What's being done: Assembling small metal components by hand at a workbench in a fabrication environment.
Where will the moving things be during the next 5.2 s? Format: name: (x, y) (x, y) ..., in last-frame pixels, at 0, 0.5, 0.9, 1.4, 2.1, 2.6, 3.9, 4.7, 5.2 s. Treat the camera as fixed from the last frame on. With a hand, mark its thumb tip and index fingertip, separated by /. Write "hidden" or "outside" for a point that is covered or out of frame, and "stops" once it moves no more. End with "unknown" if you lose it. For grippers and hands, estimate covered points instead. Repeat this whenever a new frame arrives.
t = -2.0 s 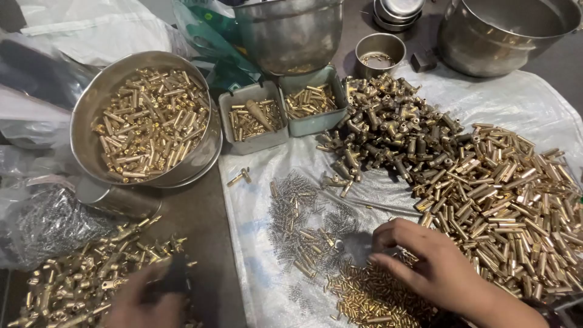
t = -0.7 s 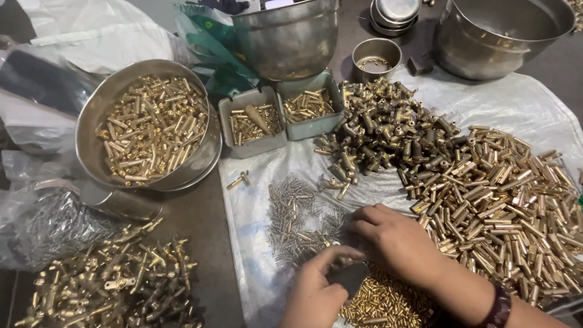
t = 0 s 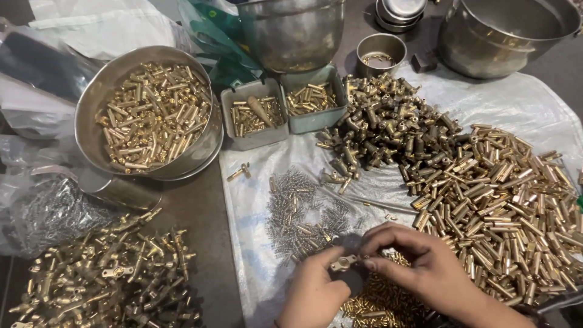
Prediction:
brass fitting with two-hole flange: (343, 264) (357, 270) (353, 266) (363, 251) (344, 257) (352, 267) (318, 252) (349, 266) (341, 257)
left hand: (348, 283)/(353, 251) (367, 293)/(376, 265) (357, 291)/(376, 267) (371, 280)/(383, 248) (350, 284)/(363, 254) (363, 283)/(366, 267) (306, 228)/(334, 251) (331, 251)/(351, 264) (347, 235)/(366, 251)
right hand: (372, 266)/(365, 255) (383, 251)/(378, 241) (423, 237)/(413, 210) (412, 210)/(415, 186) (391, 266)/(367, 239) (366, 257)/(358, 250) (378, 251)/(369, 236) (371, 263)/(366, 250) (378, 256)/(371, 245)

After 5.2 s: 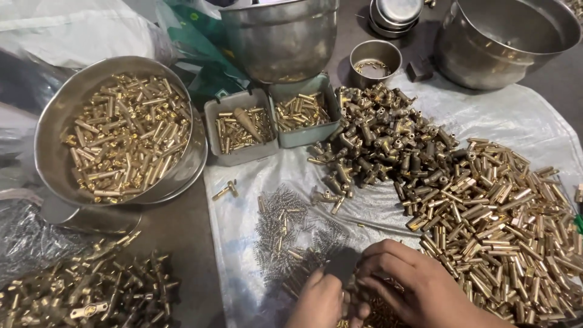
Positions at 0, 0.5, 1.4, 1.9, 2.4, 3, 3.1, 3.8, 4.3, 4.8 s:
brass fitting with two-hole flange: (336, 283) (328, 274) hidden hidden hidden hidden hidden hidden hidden hidden
brass fitting with two-hole flange: hidden hidden hidden (341, 317) (324, 269) (356, 286) (346, 281) (329, 279) (317, 277) (335, 300)
left hand: (342, 257)/(362, 273) (316, 247)/(340, 252) (284, 253)/(283, 223) outside/(351, 314) (329, 295)/(333, 266) (372, 302)/(377, 280) (354, 300)/(364, 277) (355, 301)/(363, 291) (312, 253)/(331, 281) (325, 272)/(338, 277)
right hand: (374, 283)/(367, 271) (426, 190)/(444, 162) (356, 281)/(328, 257) (423, 239)/(418, 222) (354, 248)/(348, 231) (398, 206)/(390, 195) (392, 205)/(383, 190) (371, 302)/(363, 285) (379, 281)/(356, 264) (357, 301)/(350, 281)

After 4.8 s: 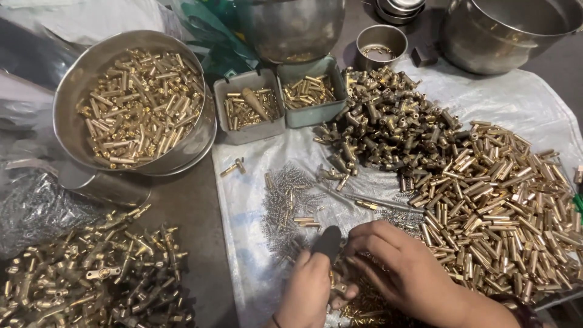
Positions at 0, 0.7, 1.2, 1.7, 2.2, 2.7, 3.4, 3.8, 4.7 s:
brass fitting with two-hole flange: hidden hidden (339, 241) (342, 257) (340, 255) (336, 254) (342, 260) (335, 258) (317, 253)
slim brass plunger pin: (365, 204) (365, 204) hidden hidden hidden (354, 239) (348, 247) hidden hidden
left hand: (328, 245)/(340, 251) (338, 243)/(350, 254) (348, 266)/(346, 242) (347, 278)/(351, 254) (354, 267)/(360, 252) (350, 273)/(353, 255) (355, 272)/(356, 260) (347, 273)/(341, 260) (306, 223)/(330, 244)
right hand: (359, 266)/(353, 248) (403, 176)/(411, 158) (354, 197)/(350, 185) (349, 252)/(344, 237) (374, 203)/(374, 186) (360, 253)/(349, 243) (356, 240)/(343, 233) (352, 274)/(338, 258) (342, 237)/(338, 225)

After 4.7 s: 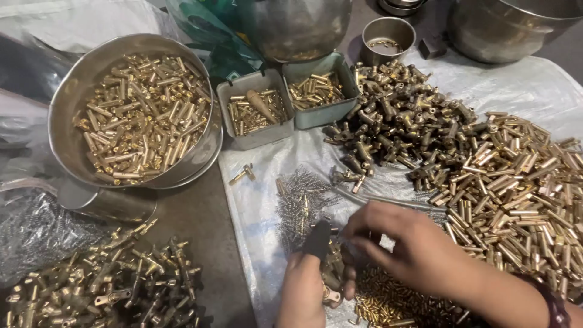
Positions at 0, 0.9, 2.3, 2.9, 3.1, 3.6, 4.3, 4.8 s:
brass fitting with two-hole flange: (344, 175) (344, 175) (343, 252) (348, 255) (352, 259) (342, 256) (327, 253) (339, 269)
slim brass plunger pin: (358, 183) (358, 183) (358, 183) (355, 212) (358, 240) hidden hidden hidden
left hand: (319, 229)/(346, 250) (344, 252)/(359, 251) (362, 264)/(357, 241) (361, 271)/(363, 252) (358, 276)/(350, 241) (354, 271)/(350, 260) (308, 225)/(336, 242) (330, 237)/(343, 250)
right hand: (360, 243)/(355, 230) (366, 186)/(363, 168) (357, 259)/(354, 246) (365, 224)/(354, 206) (371, 240)/(362, 229) (370, 269)/(359, 239) (398, 257)/(376, 239) (362, 269)/(357, 252)

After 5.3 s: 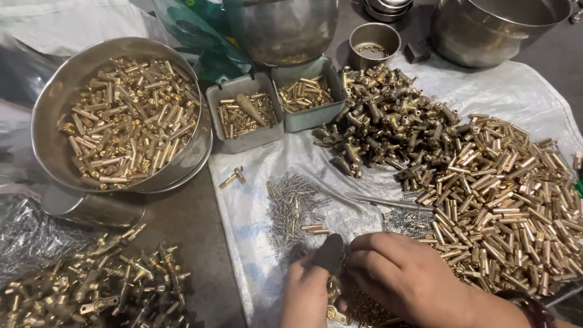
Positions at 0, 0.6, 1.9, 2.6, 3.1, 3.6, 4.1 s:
brass fitting with two-hole flange: hidden hidden hidden (394, 181) (328, 252) (344, 261) (338, 258)
left hand: (333, 242)/(346, 256) (324, 249)/(328, 261) (333, 251)/(342, 242) (250, 263)/(249, 237) (337, 280)/(334, 235) (351, 277)/(349, 248) (354, 278)/(351, 248)
right hand: (359, 278)/(355, 259) (362, 278)/(359, 263) (369, 212)/(363, 199) (391, 194)/(387, 179) (379, 247)/(356, 233) (358, 261)/(357, 247) (390, 187)/(377, 173)

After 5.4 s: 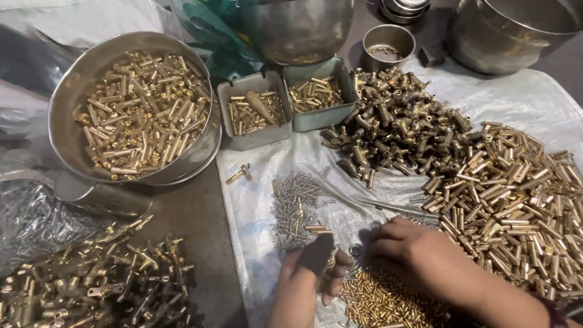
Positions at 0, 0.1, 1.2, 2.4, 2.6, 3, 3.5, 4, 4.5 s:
brass fitting with two-hole flange: hidden hidden hidden hidden hidden hidden (354, 228) (335, 262) (334, 259)
left hand: (324, 241)/(343, 266) (322, 242)/(341, 267) (333, 249)/(349, 260) (335, 277)/(352, 256) (336, 279)/(353, 260) (345, 286)/(361, 263) (348, 265)/(341, 230) (350, 280)/(349, 256) (349, 284)/(352, 253)
right hand: (388, 265)/(368, 249) (393, 266)/(367, 249) (360, 277)/(356, 264) (400, 171)/(407, 152) (388, 184)/(397, 164) (384, 169)/(397, 146) (373, 215)/(367, 192) (345, 209)/(344, 194) (352, 260)/(347, 250)

